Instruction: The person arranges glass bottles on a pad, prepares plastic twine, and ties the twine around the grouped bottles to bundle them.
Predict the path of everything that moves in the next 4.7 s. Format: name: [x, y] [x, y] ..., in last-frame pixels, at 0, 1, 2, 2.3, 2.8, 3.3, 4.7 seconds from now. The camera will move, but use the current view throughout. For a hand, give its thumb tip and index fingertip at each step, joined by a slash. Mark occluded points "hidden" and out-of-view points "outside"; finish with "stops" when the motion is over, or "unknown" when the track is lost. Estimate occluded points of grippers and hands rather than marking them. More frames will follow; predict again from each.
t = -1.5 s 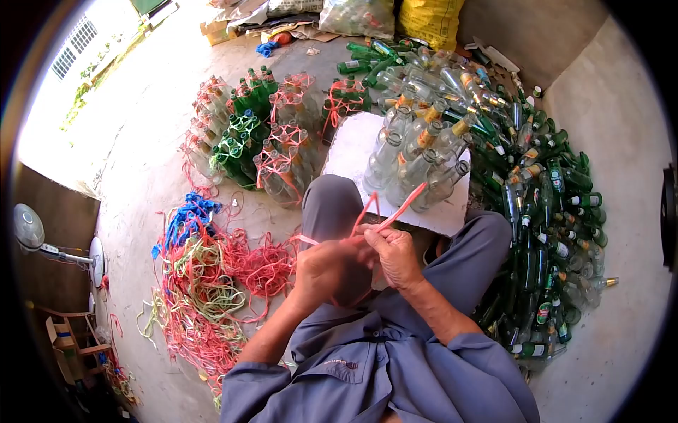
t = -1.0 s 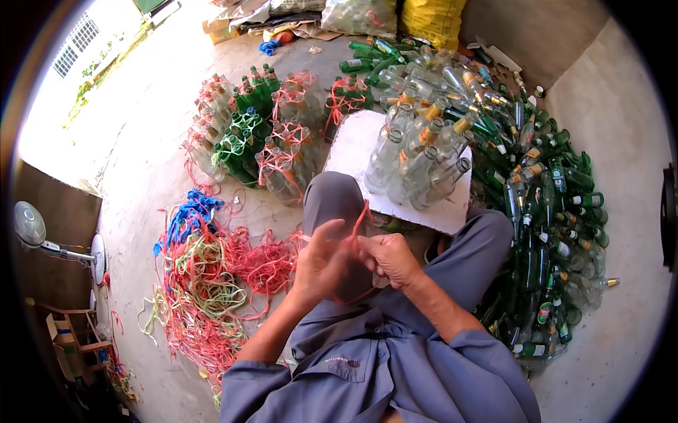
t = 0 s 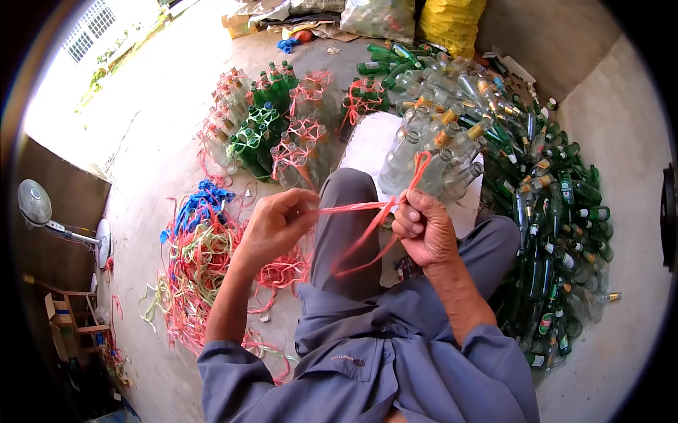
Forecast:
red plastic twine: [381, 209] [316, 86] [395, 166] [442, 154] [432, 180] [437, 159] [449, 154]
left hand: [312, 217]/[315, 204] [172, 83]/[182, 70] [375, 159]/[375, 112] [339, 221]/[346, 217] [263, 196]/[266, 193] [254, 121]/[259, 125] [306, 122]/[305, 127]
right hand: [416, 193]/[408, 200] [504, 219]/[491, 232] [515, 106]/[489, 100] [583, 104]/[565, 90] [622, 178]/[616, 168] [627, 256]/[626, 254] [594, 214]/[589, 213]

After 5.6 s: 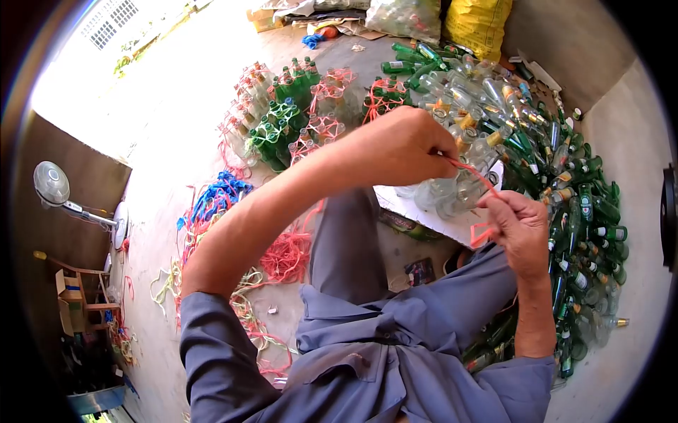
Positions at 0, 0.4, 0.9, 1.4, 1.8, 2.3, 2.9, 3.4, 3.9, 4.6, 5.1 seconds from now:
red plastic twine: [475, 172] [464, 145] [422, 211] [469, 240] [478, 162] [476, 113] [400, 140] [396, 157] [393, 186] [439, 221] [417, 220]
left hand: [448, 171]/[442, 166] [328, 125]/[331, 128] [380, 138]/[380, 140] [450, 230]/[452, 227] [382, 123]/[385, 126] [412, 92]/[412, 97] [390, 142]/[390, 145] [389, 163]/[391, 165] [390, 186]/[390, 190] [394, 197]/[394, 200] [390, 208]/[388, 211]
right hand: [490, 204]/[481, 196] [606, 229]/[604, 224] [581, 250]/[582, 245] [474, 254]/[469, 246] [547, 204]/[545, 208] [523, 145]/[519, 152] [484, 178]/[479, 182] [480, 201]/[480, 209] [464, 239]/[465, 241] [408, 230]/[409, 239] [390, 214]/[382, 216]

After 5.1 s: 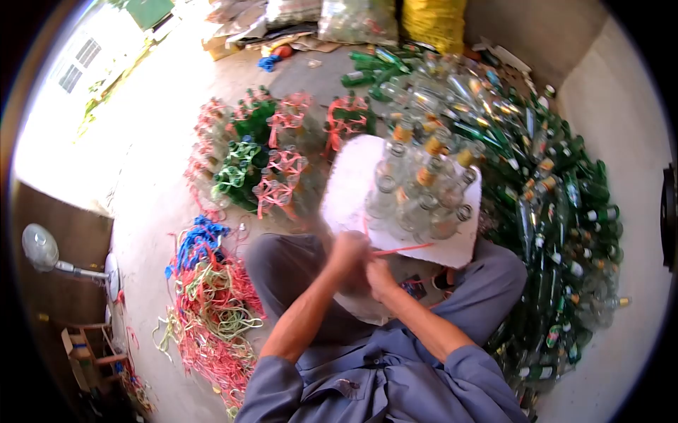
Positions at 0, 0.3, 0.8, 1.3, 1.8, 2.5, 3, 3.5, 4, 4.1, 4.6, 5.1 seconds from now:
red plastic twine: [394, 251] [392, 247] [388, 244] [387, 244] [382, 236] [381, 237] [376, 232] [385, 241] [385, 241] [385, 241] [383, 236] [387, 231]
left hand: [364, 242]/[363, 244] [368, 242]/[369, 243] [365, 237]/[366, 241] [368, 237]/[366, 239] [365, 223]/[360, 227] [364, 226]/[363, 224] [368, 230]/[362, 229] [366, 235]/[360, 233] [364, 233]/[361, 233] [364, 234]/[361, 234] [354, 218]/[353, 210] [356, 202]/[348, 202]
right hand: [364, 251]/[357, 254] [359, 253]/[352, 254] [375, 249]/[366, 256] [374, 253]/[370, 260] [355, 257]/[357, 264] [365, 245]/[357, 252] [384, 229]/[374, 226] [378, 251]/[376, 243] [381, 250]/[381, 239] [375, 249]/[374, 238] [362, 233]/[356, 239] [376, 234]/[378, 245]

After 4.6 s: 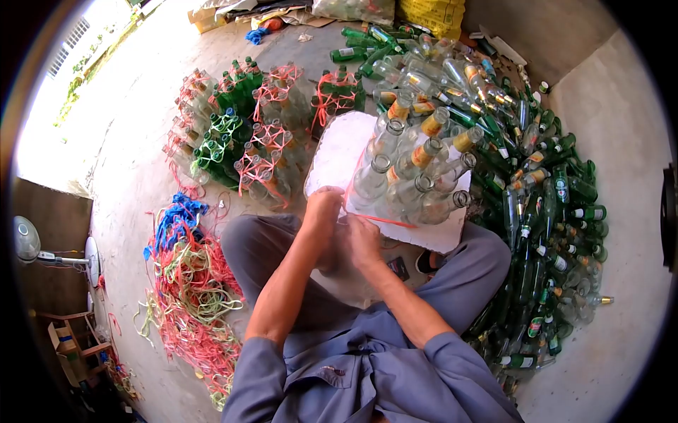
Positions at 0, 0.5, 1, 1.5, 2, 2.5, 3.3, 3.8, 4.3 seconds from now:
left hand: [341, 198]/[340, 189] [343, 180]/[334, 181] [341, 182]/[337, 180] [343, 193]/[347, 186] [339, 185]/[336, 187] [341, 189]/[332, 192] [346, 202]/[344, 202] [349, 205]/[346, 208] [351, 207]/[347, 211]
right hand: [349, 214]/[342, 220] [363, 215]/[366, 226] [364, 218]/[362, 233] [364, 217]/[360, 228] [363, 221]/[359, 214] [364, 216]/[361, 224] [356, 229]/[349, 235] [339, 223]/[331, 225] [357, 225]/[357, 215]

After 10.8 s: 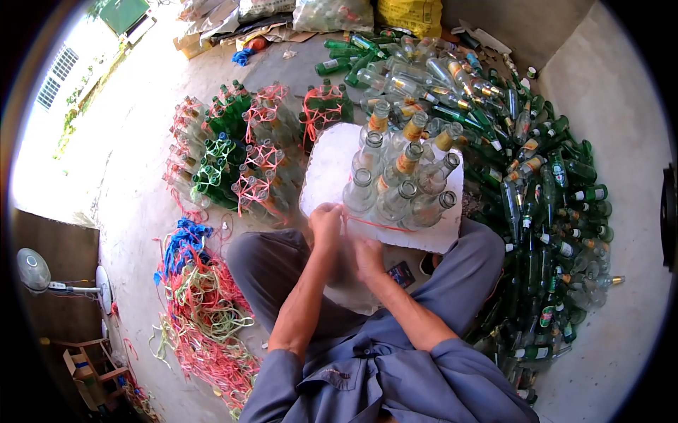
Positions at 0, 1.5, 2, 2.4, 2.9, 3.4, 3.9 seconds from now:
left hand: [338, 206]/[339, 208] [341, 222]/[342, 227] [345, 218]/[347, 227] [344, 216]/[346, 223] [332, 222]/[336, 220] [341, 242]/[347, 237] [322, 202]/[321, 214]
right hand: [350, 236]/[353, 242] [349, 238]/[341, 247] [347, 234]/[345, 249] [343, 245]/[343, 254] [343, 262]/[344, 267] [356, 242]/[352, 240] [393, 230]/[395, 233]

